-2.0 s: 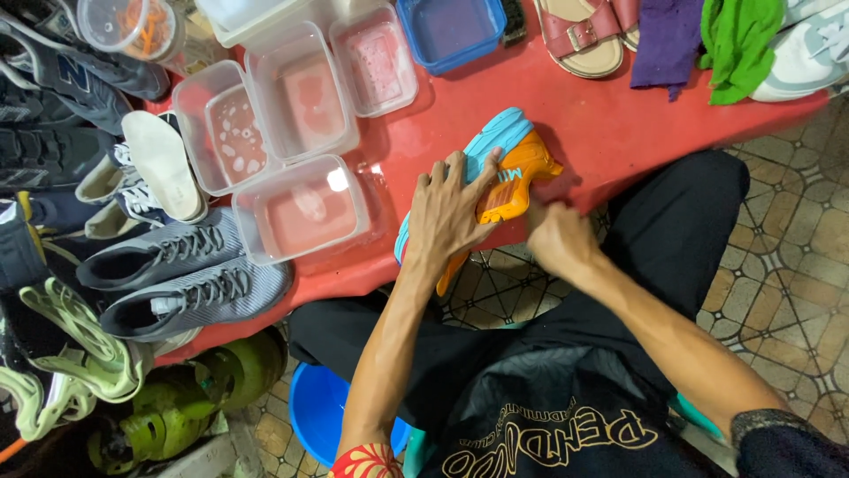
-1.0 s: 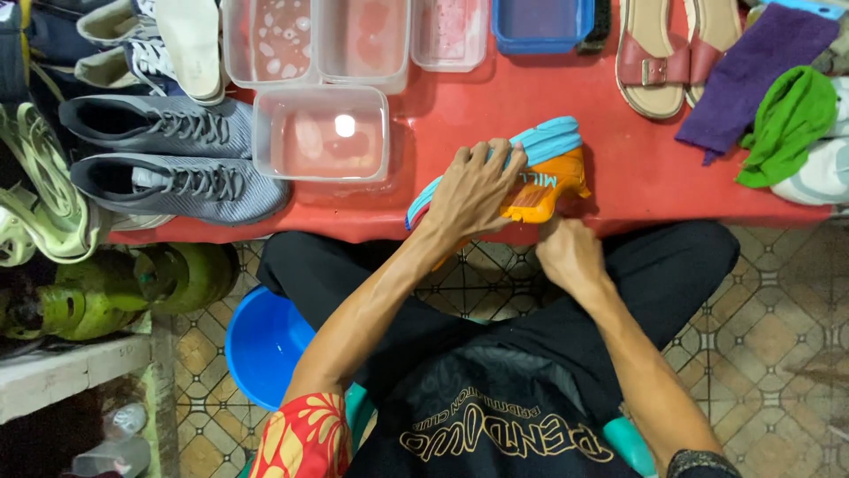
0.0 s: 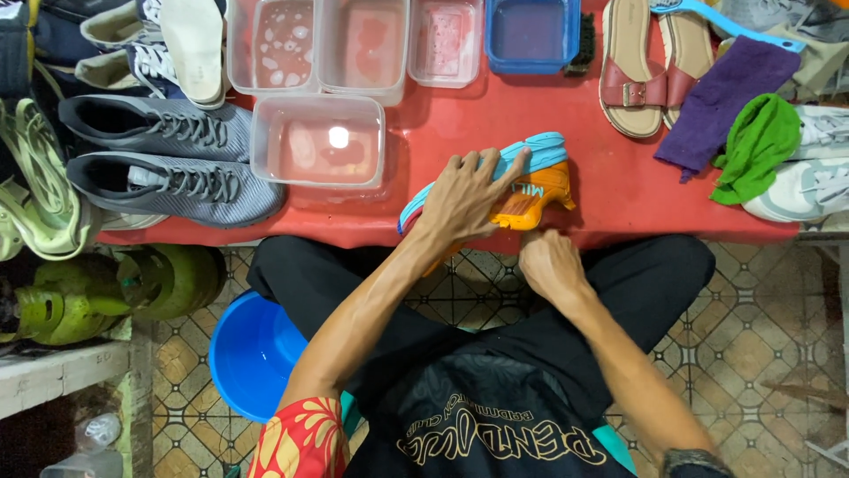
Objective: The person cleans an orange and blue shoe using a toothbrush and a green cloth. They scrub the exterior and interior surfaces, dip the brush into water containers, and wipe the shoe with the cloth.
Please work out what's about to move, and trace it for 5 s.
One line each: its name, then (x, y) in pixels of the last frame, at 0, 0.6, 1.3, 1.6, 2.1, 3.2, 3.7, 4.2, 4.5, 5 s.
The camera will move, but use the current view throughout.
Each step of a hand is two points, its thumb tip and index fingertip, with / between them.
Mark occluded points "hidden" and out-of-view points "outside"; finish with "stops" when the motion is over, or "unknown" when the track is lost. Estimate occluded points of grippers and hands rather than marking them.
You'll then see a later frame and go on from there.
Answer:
orange and blue sneaker: (507, 194) (505, 186) (510, 188) (507, 187) (506, 183) (496, 214) (498, 231) (558, 217) (555, 209) (556, 207)
light blue scrub brush: hidden (536, 231) (500, 247) (522, 257) (574, 267) (626, 212) (612, 217) (673, 241) (666, 256) (629, 334)
left hand: (499, 221)/(524, 151) (496, 210)/(520, 144) (503, 220)/(521, 154) (495, 215)/(522, 150) (494, 209)/(520, 146) (488, 180)/(482, 192) (502, 197)/(504, 191) (492, 219)/(470, 194) (503, 213)/(459, 179) (471, 226)/(463, 205)
right hand: (536, 255)/(535, 260) (535, 242)/(542, 257) (505, 260)/(512, 277) (515, 253)/(523, 271) (563, 274)/(563, 237) (587, 188)/(605, 199) (571, 199)/(584, 189) (644, 214)/(652, 210) (641, 225)/(649, 220) (596, 256)/(597, 260)

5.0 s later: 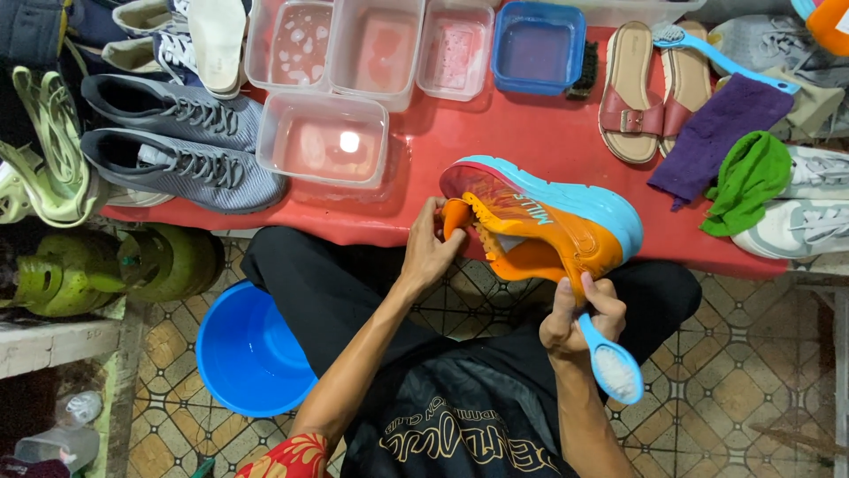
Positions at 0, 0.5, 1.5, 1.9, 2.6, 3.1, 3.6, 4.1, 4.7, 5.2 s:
orange and blue sneaker: (541, 219) (524, 193) (534, 162) (535, 163) (538, 189) (536, 172) (531, 180) (521, 181) (505, 183) (511, 190)
light blue scrub brush: (600, 348) (624, 271) (640, 176) (640, 180) (636, 244) (612, 231) (520, 252) (518, 254) (546, 200) (583, 203)
left hand: (460, 232)/(454, 211) (462, 209)/(438, 184) (506, 122)/(512, 119) (503, 126)/(512, 116) (512, 219)/(518, 152) (500, 191)/(511, 141) (491, 194)/(509, 155) (480, 188)/(494, 163) (478, 195)/(492, 170) (453, 214)/(421, 146)
right hand: (575, 270)/(575, 273) (597, 226)/(606, 226) (613, 148)/(620, 152) (614, 151)/(620, 156) (598, 219)/(619, 207) (582, 220)/(617, 223) (495, 238)/(501, 225) (491, 252)/(502, 253) (508, 243)/(543, 185) (585, 213)/(586, 180)

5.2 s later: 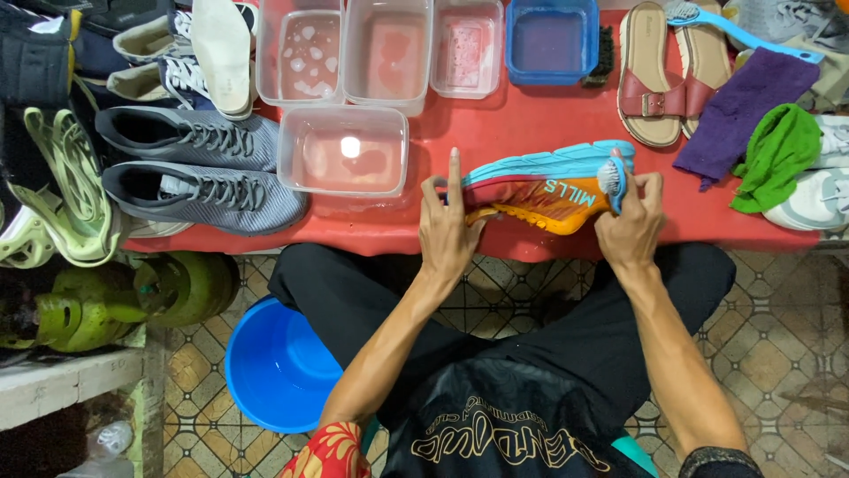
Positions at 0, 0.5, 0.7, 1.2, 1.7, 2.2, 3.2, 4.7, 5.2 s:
orange and blue sneaker: (544, 187) (546, 154) (548, 154) (538, 161) (542, 161) (560, 158) (534, 135) (563, 155) (553, 138)
light blue scrub brush: (617, 194) (615, 164) (610, 166) (618, 170) (615, 166) (632, 106) (339, 62) (600, 43) (692, 179)
left hand: (487, 218)/(453, 153) (472, 188)/(491, 143) (478, 166)/(511, 138) (468, 199)/(467, 141) (517, 199)/(515, 170) (551, 204)/(551, 155) (507, 176)/(488, 148) (561, 196)/(553, 149) (547, 168)/(542, 131)
right hand: (620, 203)/(619, 170) (619, 171)/(618, 152) (614, 183)/(613, 138) (619, 179)/(616, 170) (610, 164)/(607, 168) (633, 125)/(642, 119) (332, 68)/(327, 72) (567, 45)/(573, 22) (668, 192)/(646, 161)

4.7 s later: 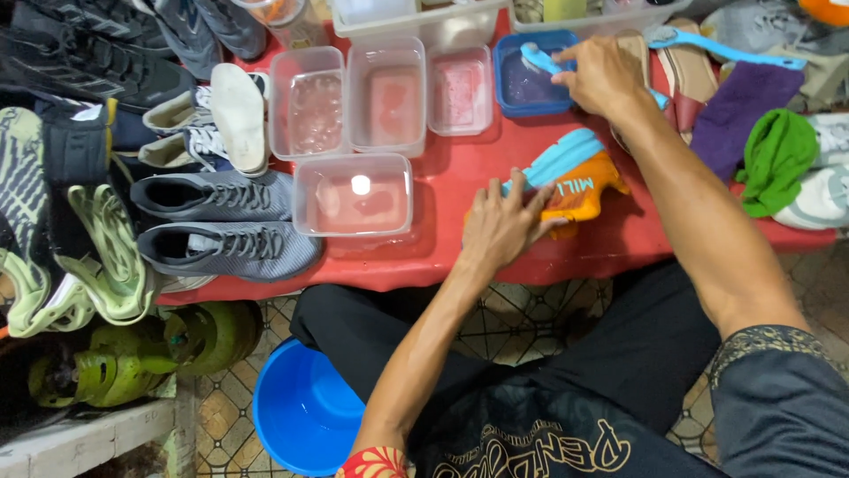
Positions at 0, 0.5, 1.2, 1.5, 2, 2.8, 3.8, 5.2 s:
orange and blue sneaker: (560, 183) (548, 169) (572, 188) (574, 184) (575, 192) (573, 188) (584, 189) (582, 188)
light blue scrub brush: (584, 76) (688, 197) (614, 249) (616, 256) (594, 265) (593, 281) (556, 275) (557, 267)
left hand: (563, 222)/(549, 179) (546, 197)/(538, 163) (575, 229)/(579, 183) (570, 224)/(575, 183) (568, 242)/(582, 190) (571, 228)/(582, 183) stops
right hand: (553, 80)/(556, 60) (667, 210)/(640, 183) (588, 257)/(582, 255) (590, 252)/(562, 242) (569, 262)/(576, 275) (579, 264)/(560, 230) (559, 277)/(540, 266) (560, 277)/(548, 276)

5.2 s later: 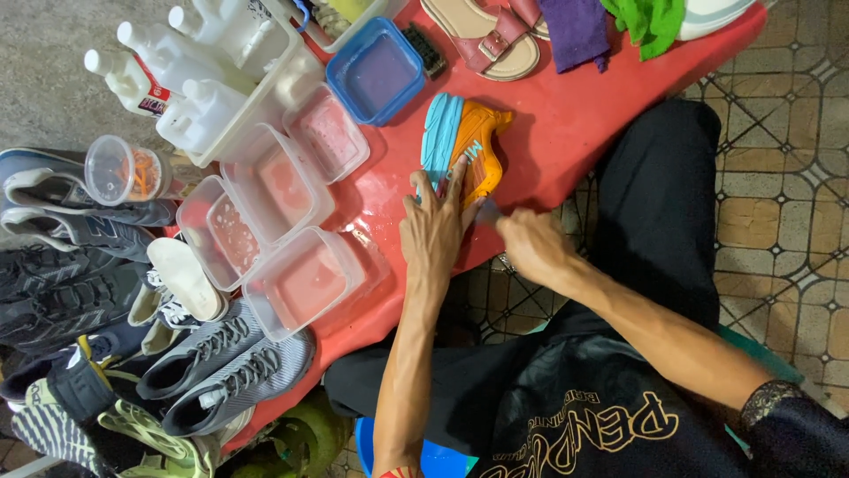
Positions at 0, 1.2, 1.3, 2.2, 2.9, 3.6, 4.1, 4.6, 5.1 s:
light blue scrub brush: (509, 227) (503, 233) (505, 224) (493, 238) (535, 234) (545, 229) (534, 248) (546, 231) (551, 226)
right hand: (516, 235)/(508, 239) (500, 233)/(490, 232) (515, 224)/(500, 223) (471, 239)/(473, 237) (510, 233)/(501, 235) (517, 227)/(508, 229) (508, 248)/(506, 252) (513, 232)/(507, 236) (513, 224)/(513, 223)

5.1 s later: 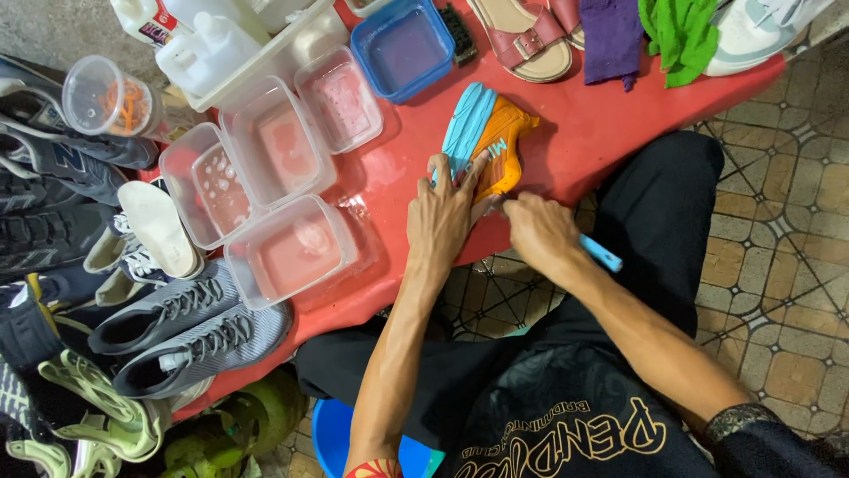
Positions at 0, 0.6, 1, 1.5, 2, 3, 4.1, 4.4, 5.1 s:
light blue scrub brush: (554, 234) (537, 225) (540, 245) (535, 251) (549, 239) (549, 230) (555, 232) (554, 238) (542, 249)
right hand: (518, 225)/(517, 225) (510, 229)/(508, 231) (505, 239)/(497, 242) (498, 245)/(497, 250) (512, 232)/(511, 237) (512, 225)/(510, 227) (512, 229)/(519, 234) (513, 234)/(516, 240) (505, 244)/(506, 253)

